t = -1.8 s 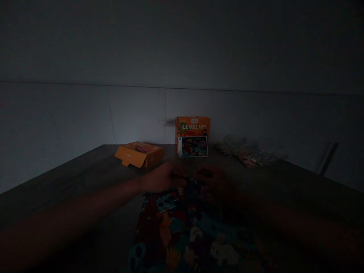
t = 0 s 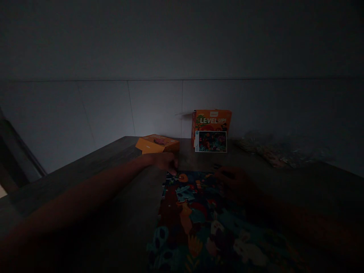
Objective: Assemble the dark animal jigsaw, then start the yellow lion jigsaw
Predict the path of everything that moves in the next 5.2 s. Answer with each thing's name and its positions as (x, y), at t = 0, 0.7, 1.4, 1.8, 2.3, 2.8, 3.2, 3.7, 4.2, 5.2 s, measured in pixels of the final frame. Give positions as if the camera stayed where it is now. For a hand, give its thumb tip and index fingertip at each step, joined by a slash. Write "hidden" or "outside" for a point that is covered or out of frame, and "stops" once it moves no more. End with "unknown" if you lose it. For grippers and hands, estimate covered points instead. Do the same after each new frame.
teal leaf-pattern jigsaw piece: (185, 194) (185, 194) (185, 194) (185, 194) (185, 194) (187, 186) (168, 201) (191, 218) stops
dark blue jigsaw corner piece: hidden hidden hidden hidden hidden hidden hidden (190, 188) (188, 178) (150, 176)
left hand: (177, 177)/(176, 171) (174, 181)/(172, 175) (175, 182)/(175, 172) (176, 175)/(174, 172) (185, 208)/(195, 190) (178, 197)/(185, 186) (177, 205)/(171, 201) (192, 203)/(198, 203) (191, 179)/(195, 186) (150, 168)/(150, 171)
right hand: (214, 174)/(217, 182) (214, 174)/(218, 184) (222, 167)/(221, 173) (226, 167)/(223, 162) (219, 173)/(217, 169) (218, 178)/(216, 179) (221, 173)/(217, 171) (221, 173)/(219, 164) (225, 165)/(223, 162) (210, 185)/(206, 180)

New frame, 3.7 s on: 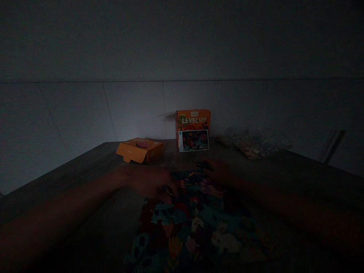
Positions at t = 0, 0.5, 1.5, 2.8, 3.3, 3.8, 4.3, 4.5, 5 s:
teal leaf-pattern jigsaw piece: (163, 214) (163, 214) (163, 214) (163, 214) (163, 214) (163, 214) (163, 214) (163, 227) (162, 207)
dark blue jigsaw corner piece: (167, 190) (168, 180) (130, 183) (137, 187) (136, 186) (137, 185) (141, 185) stops
left hand: (172, 205)/(179, 204) (172, 180)/(176, 186) (129, 174)/(131, 178) (140, 188)/(146, 186) (139, 188)/(145, 187) (140, 190)/(150, 185) (151, 232)/(168, 197) (154, 240)/(172, 222) (152, 208)/(163, 197)
right hand: (204, 170)/(201, 161) (207, 162)/(204, 159) (192, 183)/(189, 179) (193, 186)/(187, 181) (193, 187)/(188, 181) (193, 186)/(188, 181) (194, 187)/(188, 181) (193, 186)/(188, 181) (206, 219)/(198, 199)

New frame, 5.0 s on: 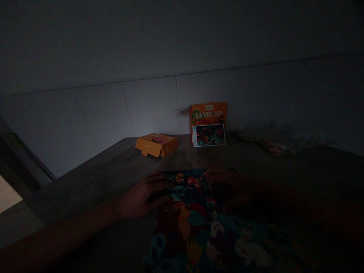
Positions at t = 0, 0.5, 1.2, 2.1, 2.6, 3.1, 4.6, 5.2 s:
teal leaf-pattern jigsaw piece: (180, 194) (180, 194) (180, 194) (180, 194) (180, 194) (180, 194) (180, 194) (167, 209)
dark jigsaw piece with red-orange motif: (193, 182) (193, 182) (193, 182) (193, 182) (193, 182) (193, 182) (189, 185) (181, 189)
left hand: (169, 198)/(178, 189) (174, 261)/(201, 211) (151, 198)/(154, 199) (151, 198)/(155, 193) (150, 196)/(154, 194) (150, 197)/(154, 183) (155, 193)/(161, 183) (172, 204)/(187, 190)
right hand: (222, 213)/(214, 193) (205, 216)/(197, 195) (203, 192)/(197, 184) (203, 192)/(197, 188) (203, 191)/(198, 190) (205, 191)/(198, 190) (203, 198)/(189, 186) (200, 249)/(177, 226)

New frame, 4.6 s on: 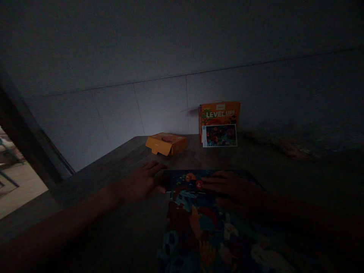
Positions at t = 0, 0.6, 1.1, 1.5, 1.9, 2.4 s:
teal leaf-pattern jigsaw piece: (185, 200) (179, 207) hidden hidden hidden hidden
dark jigsaw piece with red-orange motif: (200, 185) (192, 189) (185, 192) (179, 194) (162, 199) (164, 198)
left hand: (166, 190)/(172, 181) (183, 202)/(199, 190) (173, 192)/(188, 191) (170, 198)/(183, 193) (158, 213)/(165, 197) (162, 210)/(165, 202)
right hand: (215, 200)/(200, 186) (214, 250)/(189, 225) (192, 232)/(183, 221) (196, 199)/(186, 200) stops

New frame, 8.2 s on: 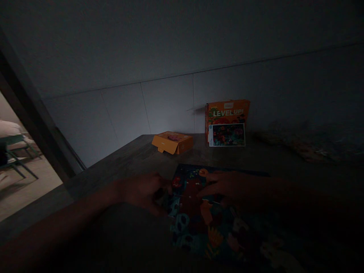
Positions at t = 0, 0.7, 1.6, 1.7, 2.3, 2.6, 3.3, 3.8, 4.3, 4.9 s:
teal leaf-pattern jigsaw piece: (170, 204) (169, 205) (149, 228) stops
dark red and teal jigsaw piece: hidden hidden (187, 200) (187, 200) (170, 200) (169, 199) (168, 196) (171, 202) (172, 204) (171, 206)
left hand: (163, 219)/(171, 200) (164, 221)/(168, 204) (189, 219)/(194, 197) (183, 214)/(193, 200) (165, 209)/(182, 203) (169, 201)/(178, 194) (165, 210)/(167, 193) (159, 210)/(181, 196) (166, 215)/(182, 201) (167, 215)/(179, 208)
right hand: (224, 201)/(196, 199) (222, 202)/(196, 198) (197, 208)/(189, 198) (200, 202)/(192, 199) stops

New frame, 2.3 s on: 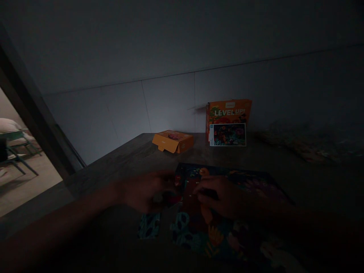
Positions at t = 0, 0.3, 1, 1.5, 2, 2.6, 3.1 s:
left hand: (165, 208)/(182, 201) (169, 199)/(178, 193) (165, 208)/(167, 192) (159, 208)/(181, 195) (166, 213)/(182, 200) (167, 213)/(179, 207) (138, 241)/(153, 206)

